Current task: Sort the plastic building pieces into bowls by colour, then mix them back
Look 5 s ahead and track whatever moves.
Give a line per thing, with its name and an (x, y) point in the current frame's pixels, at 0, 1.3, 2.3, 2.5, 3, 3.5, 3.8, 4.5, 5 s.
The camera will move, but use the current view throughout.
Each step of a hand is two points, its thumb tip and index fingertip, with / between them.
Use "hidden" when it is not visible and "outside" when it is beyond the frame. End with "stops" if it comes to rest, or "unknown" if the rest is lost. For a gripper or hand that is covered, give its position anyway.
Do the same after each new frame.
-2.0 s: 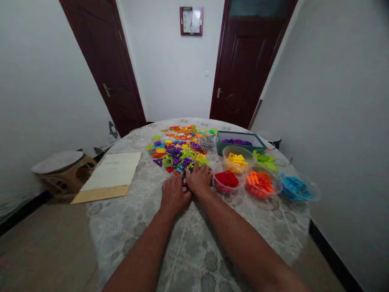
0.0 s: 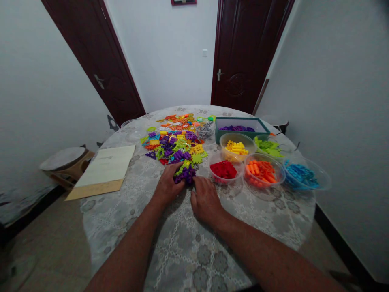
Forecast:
handful of mostly purple building pieces: (185, 174) (189, 171) (176, 175) (174, 177) (174, 178) (175, 178) (175, 175) (173, 172) (173, 172)
purple ridged block: hidden hidden (181, 176) (180, 177) (182, 176) (185, 198) stops
left hand: (183, 179)/(184, 163) (198, 177)/(191, 163) (176, 162)/(180, 161) (175, 164)/(177, 163) (179, 167)/(178, 162) (179, 165)/(176, 163) (180, 164)/(177, 161) (159, 155)/(177, 159) (170, 158)/(177, 160)
right hand: (195, 193)/(192, 180) (194, 194)/(191, 185) (195, 184)/(189, 178) (195, 183)/(191, 179) (194, 178)/(195, 176) (191, 179)/(193, 179) (193, 178)/(194, 182) (195, 177)/(197, 182) (205, 171)/(206, 172)

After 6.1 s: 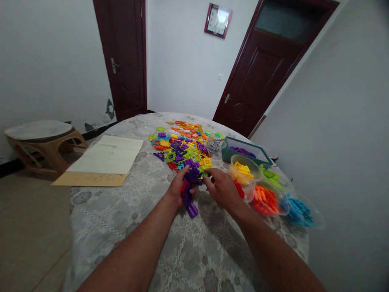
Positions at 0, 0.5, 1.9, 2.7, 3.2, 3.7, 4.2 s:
handful of mostly purple building pieces: (190, 180) (190, 183) (192, 185) (190, 188) stops
lime green toothed piece: (203, 172) (220, 167) hidden hidden hidden hidden hidden
lime green flat frame piece: hidden hidden (207, 176) (252, 162) hidden hidden hidden
dark purple square grid piece: hidden (195, 177) (197, 182) (202, 222) stops
small purple piece: hidden hidden hidden hidden hidden (199, 183) (238, 149)
right hand: (204, 178)/(202, 172) (225, 172)/(222, 165) (208, 180)/(200, 171) (258, 166)/(255, 166) (248, 170)/(244, 165) (207, 187)/(202, 183) (243, 149)/(241, 144)

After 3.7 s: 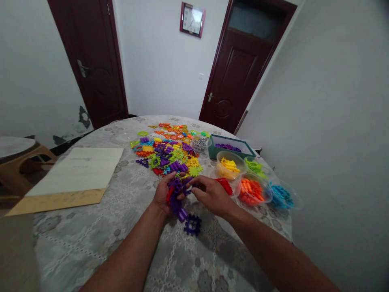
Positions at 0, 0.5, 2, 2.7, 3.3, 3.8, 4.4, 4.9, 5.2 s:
purple ridged block: (182, 215) (182, 215) (182, 215) (182, 215) (182, 215) (182, 209) (226, 136) hidden hidden
dark purple triangle piece: (200, 189) (200, 189) (200, 189) (212, 161) (220, 143) hidden hidden hidden hidden
small purple piece: (185, 187) (222, 146) hidden hidden hidden hidden hidden hidden hidden
purple toothed piece: hidden hidden hidden hidden hidden hidden hidden (175, 183) (188, 182)
left hand: (176, 173)/(184, 174) (176, 173)/(182, 174) (172, 172)/(179, 172) (171, 171)/(177, 171) (169, 171)/(175, 170) (167, 170)/(174, 170) (172, 171)/(180, 172) (176, 172)/(181, 177) (178, 172)/(186, 176)
right hand: (193, 189)/(188, 186) (227, 145)/(224, 141) (207, 164)/(206, 161) (192, 194)/(187, 189) (226, 142)/(223, 134) (181, 227)/(177, 223) (224, 140)/(221, 135) (179, 191)/(171, 187) (189, 185)/(187, 181)

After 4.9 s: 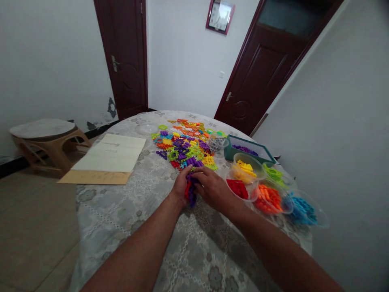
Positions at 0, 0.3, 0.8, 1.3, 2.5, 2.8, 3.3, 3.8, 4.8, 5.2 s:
handful of mostly purple building pieces: (190, 188) (192, 189) (191, 189) (188, 184) (196, 193) (198, 193) (201, 193) (204, 193) hidden hidden
purple toothed piece: (192, 177) (206, 177) (238, 144) hidden hidden hidden hidden hidden hidden hidden
dark purple flat piece: hidden (193, 201) (193, 199) (191, 193) hidden hidden hidden hidden hidden hidden
small lime green piece: hidden hidden hidden hidden (204, 177) (207, 180) (274, 168) hidden hidden hidden
purple solid square piece: hidden (194, 181) (192, 180) (187, 176) (200, 187) (203, 189) (206, 187) (208, 187) (246, 143) hidden
red toothed ring piece: (187, 191) (188, 193) (188, 192) (184, 188) (191, 200) (192, 201) (198, 200) (201, 201) (198, 197) (199, 194)
left hand: (193, 166)/(199, 171) (196, 167)/(203, 172) (194, 167)/(201, 170) (186, 165)/(194, 167) (200, 167)/(209, 180) (205, 170)/(211, 184) (209, 187)/(212, 180) (214, 184)/(209, 180) (206, 175)/(206, 178) (198, 166)/(204, 174)
right hand: (196, 185)/(189, 179) (206, 180)/(204, 177) (242, 145)/(242, 140) (194, 204)/(189, 197) (211, 178)/(206, 174) (212, 181)/(208, 178) (277, 170)/(273, 167) (256, 175)/(252, 172) (252, 144)/(250, 143) (214, 192)/(211, 185)

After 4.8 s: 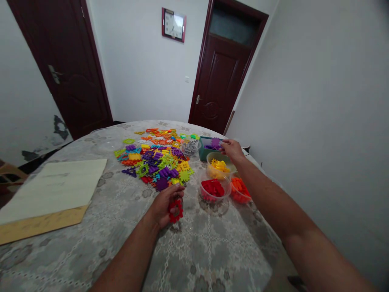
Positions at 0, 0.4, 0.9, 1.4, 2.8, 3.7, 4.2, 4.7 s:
red toothed ring piece: (176, 211) (175, 207) (175, 204) (221, 178) hidden hidden hidden hidden
handful of green, purple and blue pieces: hidden hidden hidden hidden hidden (166, 188) (173, 195) (178, 192)
left hand: (180, 184)/(182, 188) (171, 178)/(178, 184) (167, 177)/(177, 182) (155, 178)/(157, 179) (155, 163)/(148, 163) (167, 184)/(161, 179) (174, 192)/(173, 180) (188, 194)/(175, 183)
right hand: (220, 143)/(219, 143) (189, 202)/(185, 195) (182, 207)/(179, 203) (222, 180)/(219, 180) (182, 243)/(177, 246) (187, 225)/(176, 213) (185, 223)/(177, 206) (187, 220)/(178, 207)

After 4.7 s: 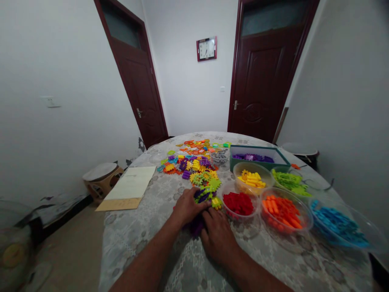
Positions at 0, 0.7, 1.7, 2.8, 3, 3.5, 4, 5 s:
handful of green, purple and blue pieces: (201, 199) (205, 199) hidden (196, 204) (194, 205) (195, 202) (196, 201) (196, 206)
lime green spiky frame piece: hidden hidden hidden (202, 190) (201, 190) (231, 179) (305, 174) hidden
right hand: (207, 229)/(199, 213) (208, 228)/(200, 212) (212, 223)/(202, 210) (204, 191)/(207, 194) (206, 192)/(209, 195) (232, 181)/(235, 183) (318, 176)/(317, 171) (212, 201)/(209, 190)

